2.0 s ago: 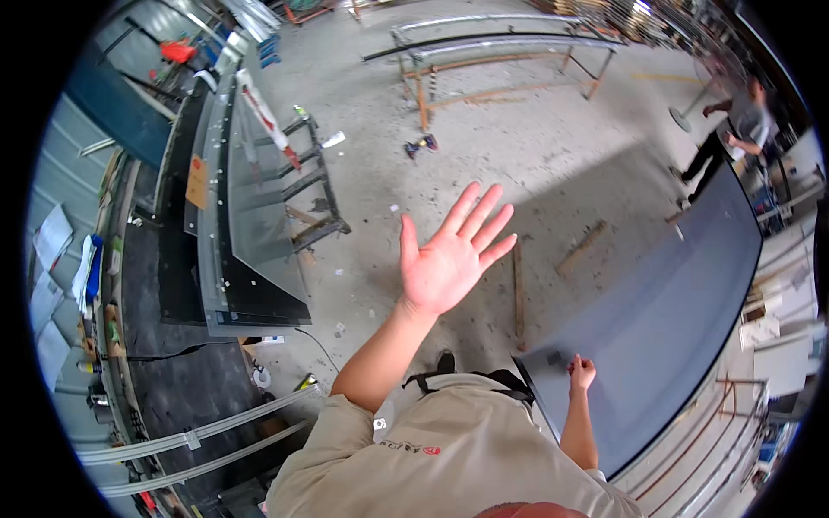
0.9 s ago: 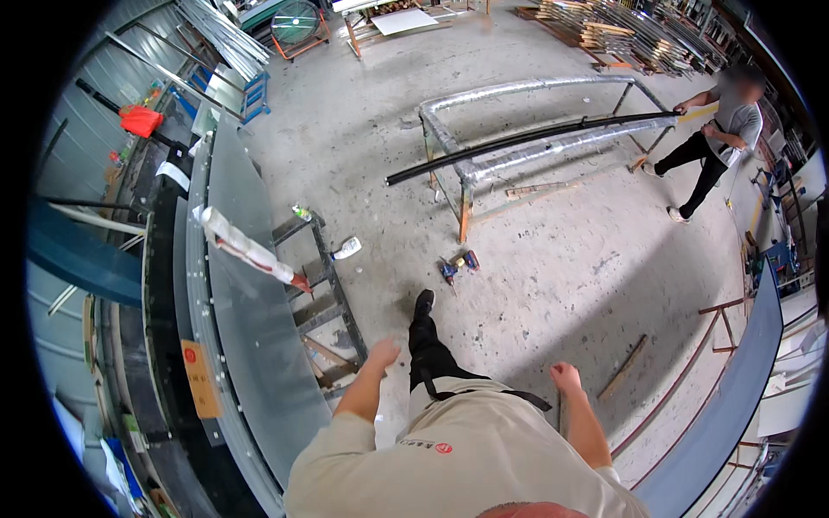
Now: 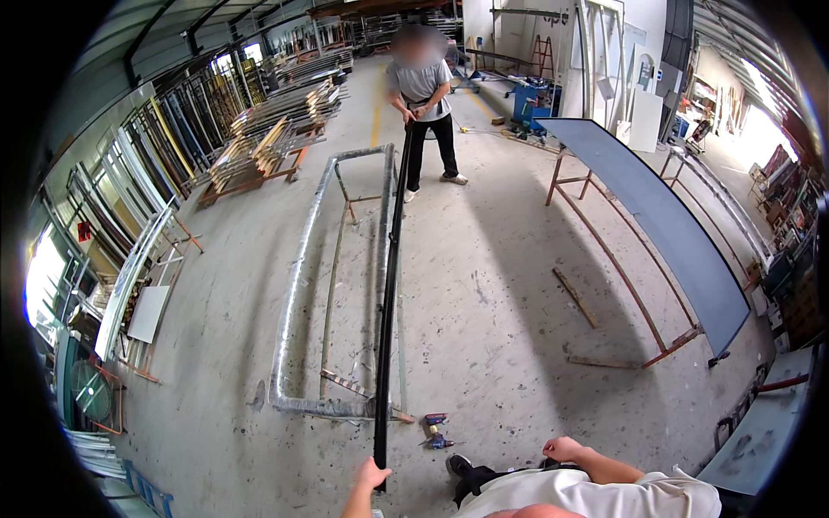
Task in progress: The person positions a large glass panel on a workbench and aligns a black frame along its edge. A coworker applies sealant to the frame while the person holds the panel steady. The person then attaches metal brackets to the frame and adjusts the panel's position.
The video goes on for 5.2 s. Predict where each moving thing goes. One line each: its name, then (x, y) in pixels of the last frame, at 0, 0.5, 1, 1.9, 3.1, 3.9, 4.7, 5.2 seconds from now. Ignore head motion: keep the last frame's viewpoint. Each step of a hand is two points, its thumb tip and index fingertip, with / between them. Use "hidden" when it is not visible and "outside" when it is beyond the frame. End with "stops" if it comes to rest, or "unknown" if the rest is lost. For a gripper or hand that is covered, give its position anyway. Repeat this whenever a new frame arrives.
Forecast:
long black frame bar: (391, 272) (506, 239) (631, 243) (696, 267) (694, 243) (706, 242) stops
left hand: (391, 470)/(375, 462) (521, 428)/(515, 431) (676, 359)/(675, 363) (706, 330)/(702, 336) (677, 409)/(674, 411) (697, 419)/(692, 423) (700, 395)/(697, 400) (712, 377)/(712, 379)
right hand: (545, 454)/(546, 451) (566, 457)/(563, 448) (687, 396)/(701, 377) (724, 337)/(725, 335) (718, 344)/(719, 337) (723, 373)/(722, 374) (734, 397)/(732, 399) (733, 374)/(732, 375)

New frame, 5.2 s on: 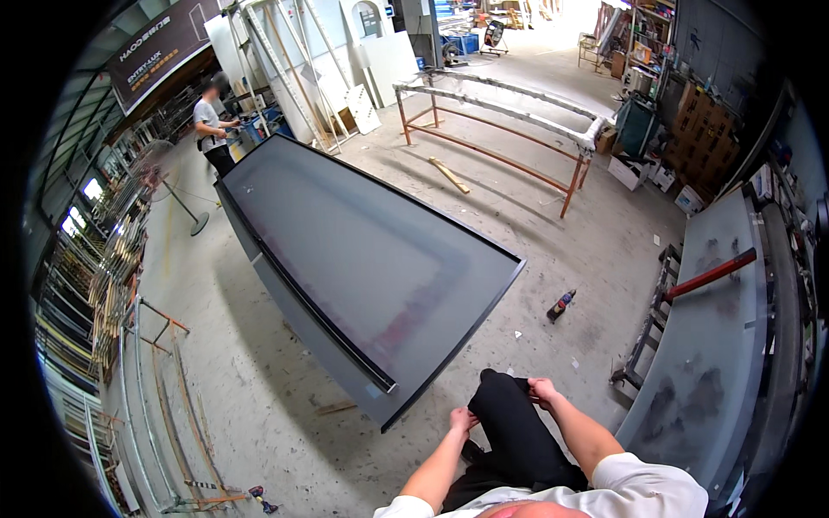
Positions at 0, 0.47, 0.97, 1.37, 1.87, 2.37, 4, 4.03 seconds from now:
left hand: (468, 408)/(474, 408) (493, 450)/(493, 453) (508, 420)/(512, 423) (458, 481)/(461, 482) (428, 474)/(428, 471) (464, 491)/(471, 485) (471, 436)/(464, 442) (472, 436)/(464, 442)
right hand: (521, 383)/(520, 387) (546, 421)/(550, 423) (574, 387)/(573, 388) (513, 385)/(518, 381) (431, 434)/(425, 436) (445, 435)/(449, 438) (514, 331)/(516, 329) (516, 327)/(518, 325)

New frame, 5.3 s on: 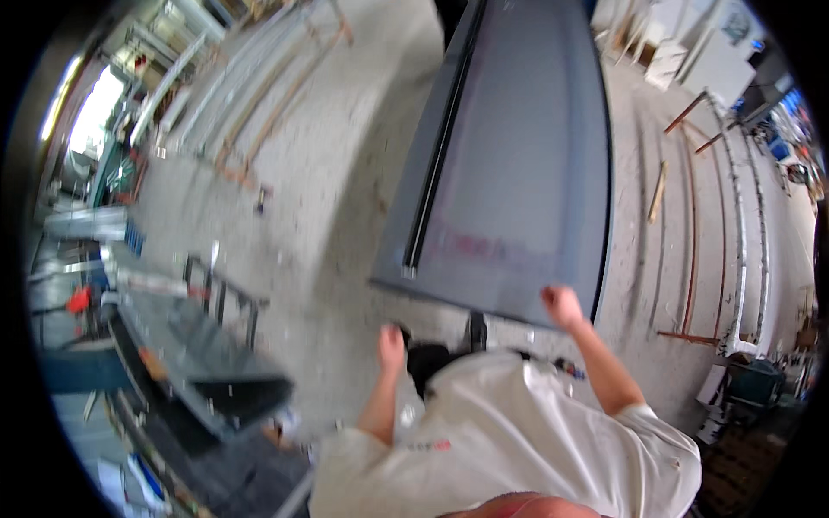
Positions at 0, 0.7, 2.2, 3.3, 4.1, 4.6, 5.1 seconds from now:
long black frame bar: (453, 104) (438, 140) (454, 98) stops
left hand: (399, 332)/(396, 333) (414, 279)/(396, 275) stops
right hand: (544, 297)/(544, 296) (543, 292)/(552, 286) (534, 291)/(547, 279) stops

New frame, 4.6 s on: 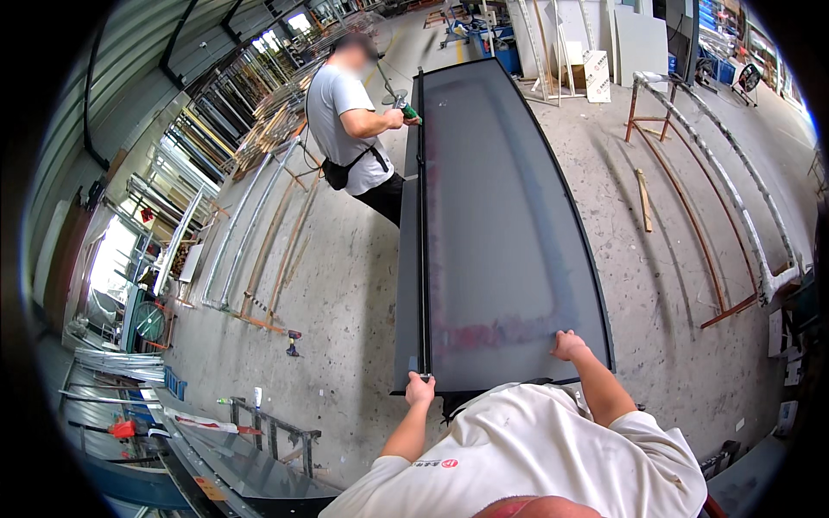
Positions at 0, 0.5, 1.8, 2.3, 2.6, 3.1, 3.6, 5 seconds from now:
right hand: (551, 353)/(561, 337) (551, 352)/(561, 336) (552, 353)/(562, 337) (552, 353)/(562, 338) (552, 353)/(562, 338) (551, 354)/(562, 338) (557, 358)/(569, 340) (562, 357)/(579, 338)

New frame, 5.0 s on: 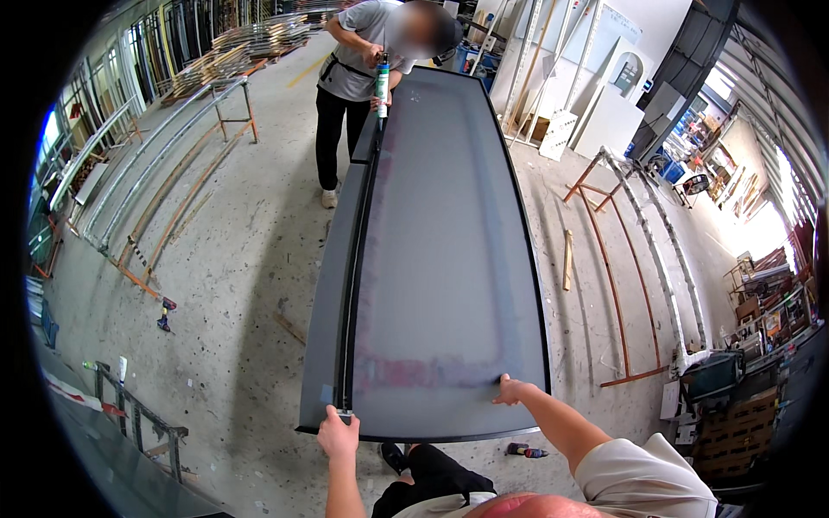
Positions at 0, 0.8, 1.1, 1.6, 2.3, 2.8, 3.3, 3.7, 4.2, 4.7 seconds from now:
right hand: (491, 404)/(507, 386) (491, 404)/(508, 385) (490, 404)/(507, 386) (490, 403)/(507, 385) (491, 403)/(506, 385) (491, 403)/(506, 385) (490, 404)/(506, 384) (489, 404)/(506, 386) (492, 401)/(507, 381) (502, 352)/(510, 354)

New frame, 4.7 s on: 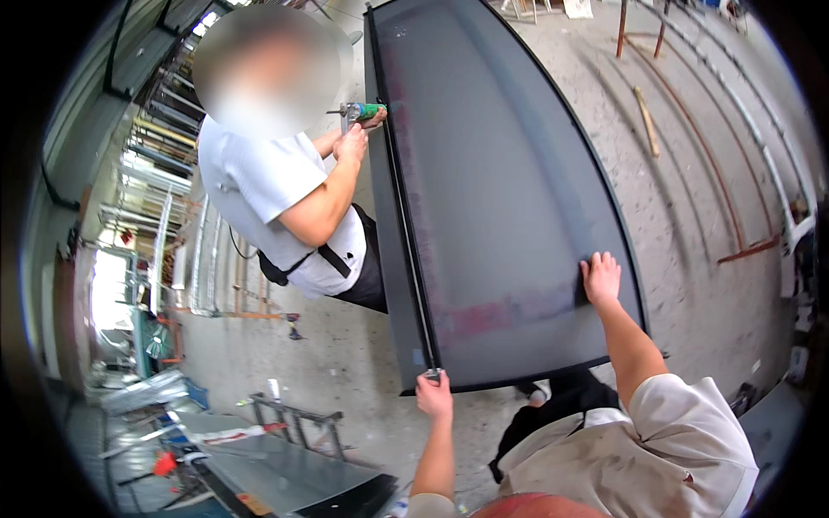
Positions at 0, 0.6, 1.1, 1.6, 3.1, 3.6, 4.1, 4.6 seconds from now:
long black frame bar: (395, 175) (401, 167) (402, 164) (404, 172) (415, 223) (417, 250) (422, 265) (424, 269)
left hand: (445, 372)/(433, 380) (442, 376)/(431, 379) (444, 375)/(432, 378) (445, 373)/(436, 382) (448, 365)/(440, 377) (446, 362)/(438, 373) (444, 356)/(439, 369) (445, 355)/(440, 369)

